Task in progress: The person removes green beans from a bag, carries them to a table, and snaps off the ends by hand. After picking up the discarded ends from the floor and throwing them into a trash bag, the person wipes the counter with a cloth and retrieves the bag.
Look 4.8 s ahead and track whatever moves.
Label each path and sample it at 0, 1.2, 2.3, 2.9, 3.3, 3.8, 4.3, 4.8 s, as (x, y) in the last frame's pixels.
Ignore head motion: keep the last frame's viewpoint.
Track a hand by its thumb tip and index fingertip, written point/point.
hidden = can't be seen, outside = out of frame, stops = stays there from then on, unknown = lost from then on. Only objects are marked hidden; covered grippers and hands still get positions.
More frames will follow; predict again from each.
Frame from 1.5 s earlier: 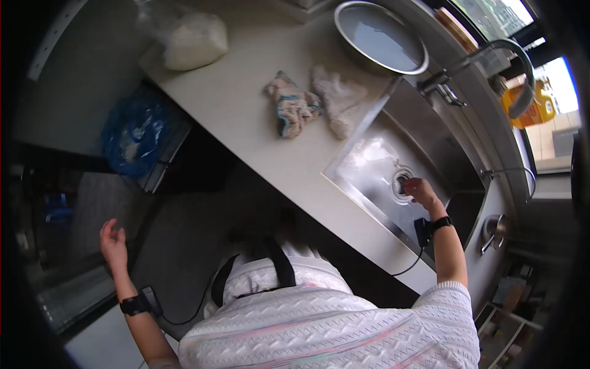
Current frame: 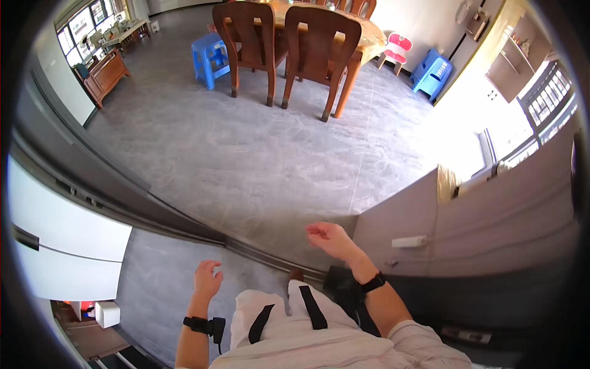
left hand: (220, 274)/(219, 266) (208, 120)/(207, 118) (158, 80)/(157, 80) (146, 65)/(146, 65) (142, 58)/(142, 58) (144, 45)/(144, 45) (167, 26)/(168, 26) (182, 20)/(182, 20)
right hand: (311, 237)/(308, 230) (303, 72)/(301, 74) (214, 32)/(214, 35) (191, 29)/(192, 31) (183, 25)/(184, 26) (178, 22)/(179, 23) (193, 14)/(194, 15) (201, 9)/(202, 10)

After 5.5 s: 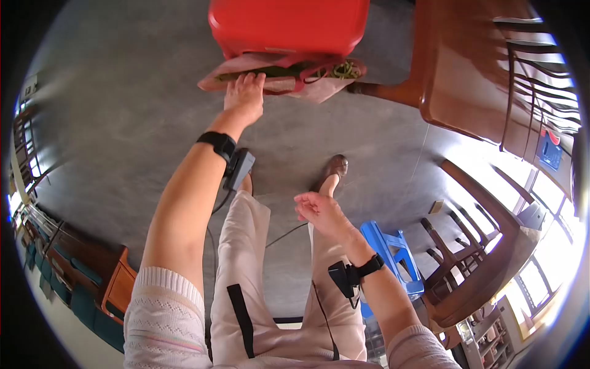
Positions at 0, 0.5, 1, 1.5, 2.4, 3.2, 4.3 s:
pink tote bag with red handles: (284, 77) (276, 104) (277, 116) (283, 121) (291, 125) (290, 124) (277, 121)
bunch of flat green beans: (272, 71) (272, 71) (272, 71) (294, 118) (298, 114) (299, 123) (307, 124)
left hand: (256, 95)/(261, 75) (273, 146)/(285, 143) (270, 130)/(267, 119) (279, 123)/(273, 110) (286, 131)/(276, 121) (294, 142)/(288, 134) (286, 153)/(292, 148)
right hand: (301, 206)/(298, 200) (306, 137)/(322, 126) (328, 149)/(320, 148) (343, 157)/(335, 152) (342, 154)/(334, 150) (346, 152)/(337, 147) (336, 156)/(327, 153)

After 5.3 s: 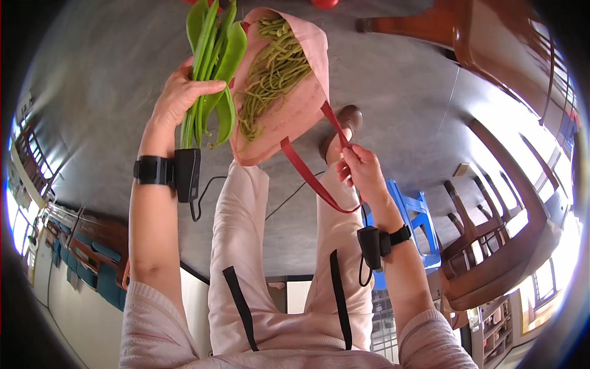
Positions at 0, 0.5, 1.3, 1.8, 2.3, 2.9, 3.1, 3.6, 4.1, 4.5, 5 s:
pink tote bag with red handles: (278, 85) (283, 88) (253, 28) stops
bunch of flat green beans: (210, 74) (252, 60) (382, 79) (497, 318) outside outside (402, 367) (389, 360) (374, 349) (396, 338) (421, 325)
flat green bean pod: hidden hidden hidden (488, 314) outside outside (382, 367) (377, 358) (364, 354) (384, 344) (406, 333)
left hand: (225, 82)/(219, 62) (255, 71)/(243, 66) (385, 144)/(385, 79) (485, 330)/(499, 301) outside outside outside/(398, 365) (384, 364)/(385, 361) (370, 353)/(374, 347) (393, 341)/(396, 336) (419, 328)/(421, 323)
right hand: (346, 149)/(336, 153) (345, 152)/(336, 155) (393, 182)/(390, 155) (459, 340)/(453, 333) outside outside outside/(376, 367) (366, 364)/(371, 359) (355, 359)/(357, 355) (376, 349)/(377, 346) (400, 338)/(400, 335)

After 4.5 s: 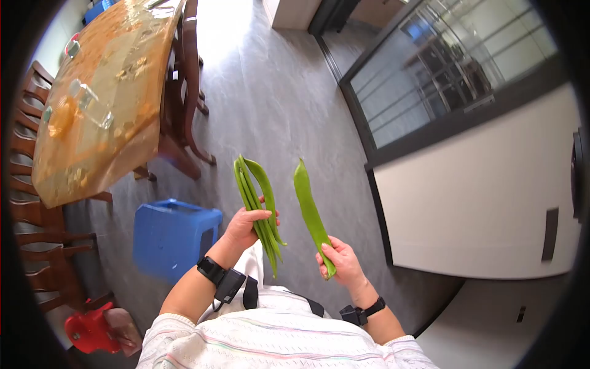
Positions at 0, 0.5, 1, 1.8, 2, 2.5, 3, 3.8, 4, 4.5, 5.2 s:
bunch of flat green beans: (258, 208) (286, 85) (250, 28) outside outside outside outside outside stops
flat green bean pod: (312, 217) (345, 92) (304, 13) outside outside outside outside outside outside outside outside
left hand: (268, 213)/(267, 197) (295, 81)/(292, 80) (256, 22)/(253, 23) outside outside outside outside outside outside outside outside
right hand: (324, 245)/(317, 240) (358, 107)/(353, 109) (318, 16)/(315, 19) outside outside outside outside outside outside outside outside

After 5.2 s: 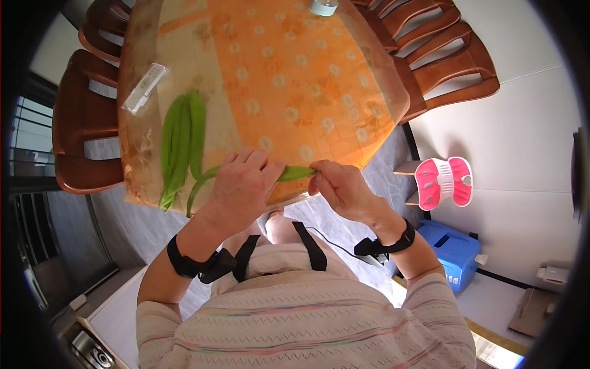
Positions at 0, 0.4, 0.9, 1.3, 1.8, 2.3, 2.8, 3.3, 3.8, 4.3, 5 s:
flat green bean pod: (249, 172) (274, 170) (262, 150) (236, 132) (257, 130) (248, 134) (276, 149) (276, 149) (270, 166) (234, 119) (234, 119)
flat green bean pod: (197, 134) (197, 134) (197, 134) (197, 134) (197, 134) (197, 134) (197, 134) (197, 134) (197, 134) (197, 134) (204, 152)
left hand: (272, 181)/(280, 165) (284, 176)/(288, 161) (250, 109)/(259, 108) (218, 98)/(224, 96) (268, 142)/(268, 139) (271, 148)/(273, 147) (287, 165)/(289, 171) (289, 170)/(292, 180) (273, 193)/(280, 197) (226, 144)/(221, 135) (194, 170)/(198, 151)
right hand: (317, 179)/(312, 175) (328, 162)/(313, 167) (322, 184)/(318, 193) (300, 190)/(299, 201) (290, 188)/(290, 195) (290, 199)/(291, 206) (291, 220)/(294, 218) (307, 201)/(307, 198) (355, 151)/(352, 159) (340, 169)/(329, 165) (270, 153)/(264, 154)

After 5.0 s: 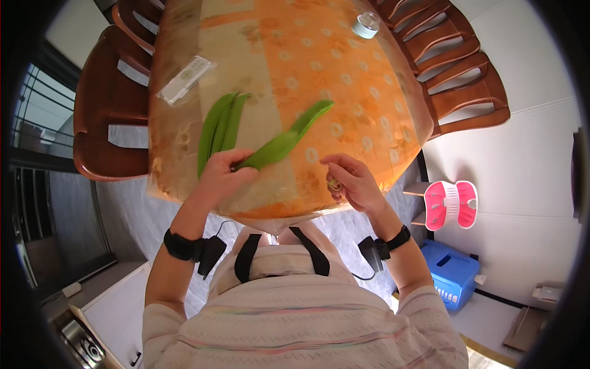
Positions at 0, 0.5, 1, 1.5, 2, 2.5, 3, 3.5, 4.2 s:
flat green bean pod: (263, 156) (252, 192) (265, 183) (260, 174) (194, 118) (230, 130) (236, 129) (248, 151) (259, 129)
left hand: (249, 173)/(254, 154) (246, 199)/(254, 188) (271, 185)/(275, 171) (278, 173)/(279, 164) (192, 113)/(199, 110) (224, 118)/(226, 109) (253, 131)/(248, 125) (253, 128)/(262, 132) (281, 168)/(284, 163)
right hand: (331, 165)/(324, 166) (302, 194)/(298, 196) (308, 161)/(308, 162) (296, 139)/(294, 141) (302, 174)/(297, 177) (269, 177)/(261, 182) (265, 185)/(271, 200) (257, 212)/(269, 217) (292, 196)/(300, 212)

